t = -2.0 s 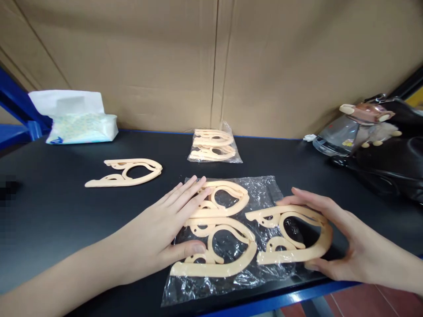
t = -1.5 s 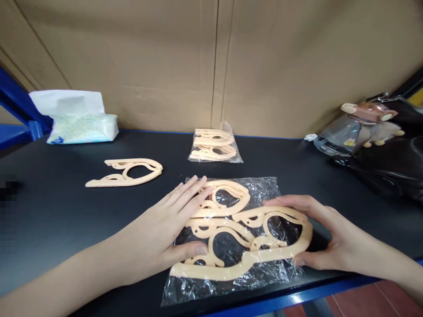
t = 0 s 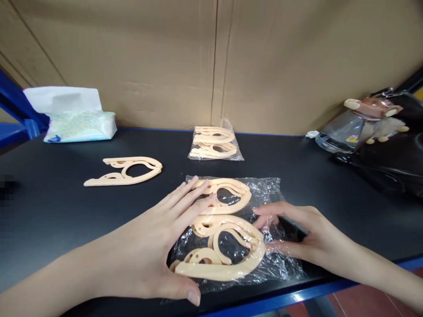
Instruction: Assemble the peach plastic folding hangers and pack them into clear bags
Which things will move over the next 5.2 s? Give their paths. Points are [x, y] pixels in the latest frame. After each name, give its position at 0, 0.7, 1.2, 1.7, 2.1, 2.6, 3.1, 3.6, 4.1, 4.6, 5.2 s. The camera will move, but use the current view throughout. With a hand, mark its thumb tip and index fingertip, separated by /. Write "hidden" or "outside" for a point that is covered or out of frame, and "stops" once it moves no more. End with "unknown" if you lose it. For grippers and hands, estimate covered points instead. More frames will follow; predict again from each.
peach folding hanger: [126, 171] [126, 171] [126, 171] [155, 159] [234, 179] [259, 182] [318, 215] [286, 218] [249, 199] [240, 194] [226, 197]
clear plastic bag of peach hangers: [229, 234] [229, 234] [229, 234] [229, 234] [229, 234] [229, 234] [229, 234] [229, 234] [225, 220] [224, 211] [219, 210]
right hand: [266, 244]/[252, 213] [254, 254]/[242, 204] [287, 205]/[275, 181] [262, 177]/[250, 162] [234, 202]/[225, 151] [260, 204]/[257, 155] [322, 236]/[311, 197] [299, 238]/[284, 205] [255, 223]/[254, 195] [263, 217]/[251, 187] [249, 216]/[246, 189]

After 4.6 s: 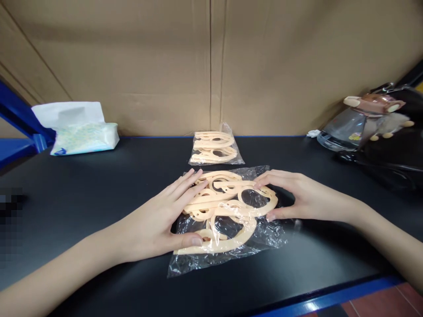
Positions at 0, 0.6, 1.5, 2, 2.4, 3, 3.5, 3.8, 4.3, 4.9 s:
peach folding hanger: [241, 199] [228, 202] [217, 204] [216, 205] [219, 205] [216, 203] stops
clear plastic bag of peach hangers: [226, 217] [221, 216] [219, 217] [221, 216] [222, 217] [224, 217] [230, 213] [235, 214] [221, 214] [216, 208]
left hand: [198, 239]/[207, 181] [199, 226]/[205, 178] [199, 230]/[205, 176] [204, 228]/[208, 178] [203, 232]/[207, 176] [197, 235]/[206, 178] [230, 251]/[240, 195] [278, 289]/[272, 224] outside/[302, 293] [242, 244]/[263, 226]
right hand: [266, 222]/[253, 191] [252, 222]/[247, 193] [249, 210]/[241, 199] [243, 218]/[241, 205] [247, 215]/[250, 205] [264, 180]/[266, 178] [259, 178]/[261, 167] [262, 171]/[271, 179] [231, 174]/[227, 179] [228, 205]/[213, 180]

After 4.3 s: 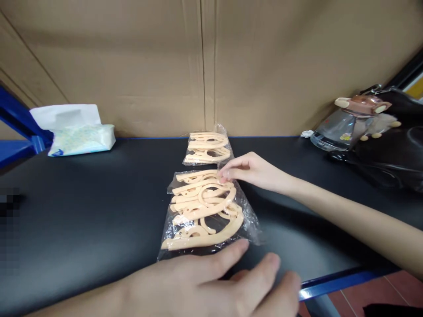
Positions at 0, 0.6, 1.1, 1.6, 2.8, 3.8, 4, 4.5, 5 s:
clear plastic bag of peach hangers: [209, 211] [203, 206] [199, 205] [193, 209] [198, 201] [179, 203] [177, 201] [193, 168] [202, 151]
clear plastic hanger bag: [209, 148] [209, 148] [209, 148] [209, 148] [209, 148] [188, 149] [183, 142] [194, 98] [214, 136]
bunch of peach folding hangers: [208, 148] [208, 148] [208, 148] [208, 148] [208, 148] [186, 149] [181, 142] [192, 98] [212, 137]
left hand: [257, 308]/[281, 285] [228, 240]/[249, 223] [222, 247]/[232, 228] [216, 273]/[229, 239] [208, 209]/[205, 167] [199, 236]/[219, 212] [201, 241]/[220, 211] [202, 189]/[222, 179] [220, 169]/[225, 158]
right hand: [220, 174]/[217, 179] [218, 203]/[204, 180] [214, 208]/[204, 179] [214, 207]/[203, 178] [226, 223]/[211, 202] [193, 143]/[201, 143] [188, 143]/[193, 141] [202, 89]/[202, 88] [218, 125]/[218, 124]

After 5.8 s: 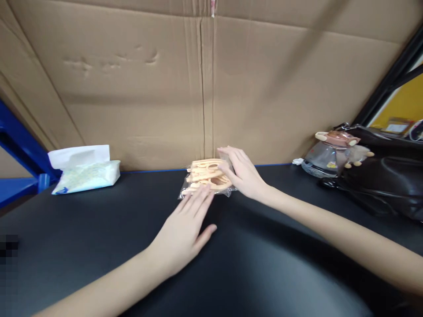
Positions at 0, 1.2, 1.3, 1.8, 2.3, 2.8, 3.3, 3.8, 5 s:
clear plastic hanger bag: [210, 171] [212, 173] [212, 173] [212, 173] [212, 173] [214, 171] [212, 179] [214, 230] [210, 235]
bunch of peach folding hangers: [209, 171] [211, 173] [211, 173] [211, 173] [211, 173] [211, 171] [211, 179] [212, 230] [207, 235]
left hand: [211, 215]/[210, 188] [203, 259]/[208, 221] [203, 259]/[207, 222] [200, 259]/[207, 228] [189, 199]/[194, 193] [195, 168]/[195, 173] [201, 165]/[203, 168] [206, 213]/[200, 192] [205, 222]/[207, 210]
right hand: [217, 166]/[217, 153] [233, 249]/[219, 223] [233, 249]/[219, 224] [234, 249]/[219, 226] [229, 243]/[212, 239] [228, 168]/[233, 177] [223, 167]/[229, 172] [233, 221]/[240, 214] [241, 215]/[228, 208]

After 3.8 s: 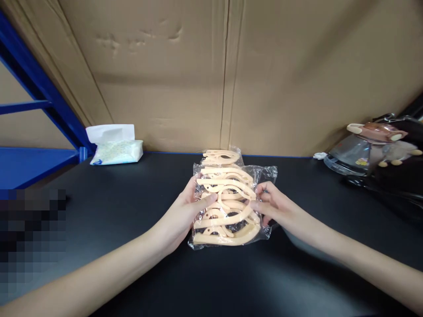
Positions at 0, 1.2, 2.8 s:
clear plastic hanger bag: [229, 206] [225, 210] [121, 196]
bunch of peach folding hangers: [227, 206] [222, 210] [252, 235]
left hand: [221, 191]/[215, 172] [220, 199]/[221, 189] [78, 171]/[108, 158]
right hand: [247, 200]/[254, 196] [256, 196]/[242, 190] [251, 207]/[251, 196]

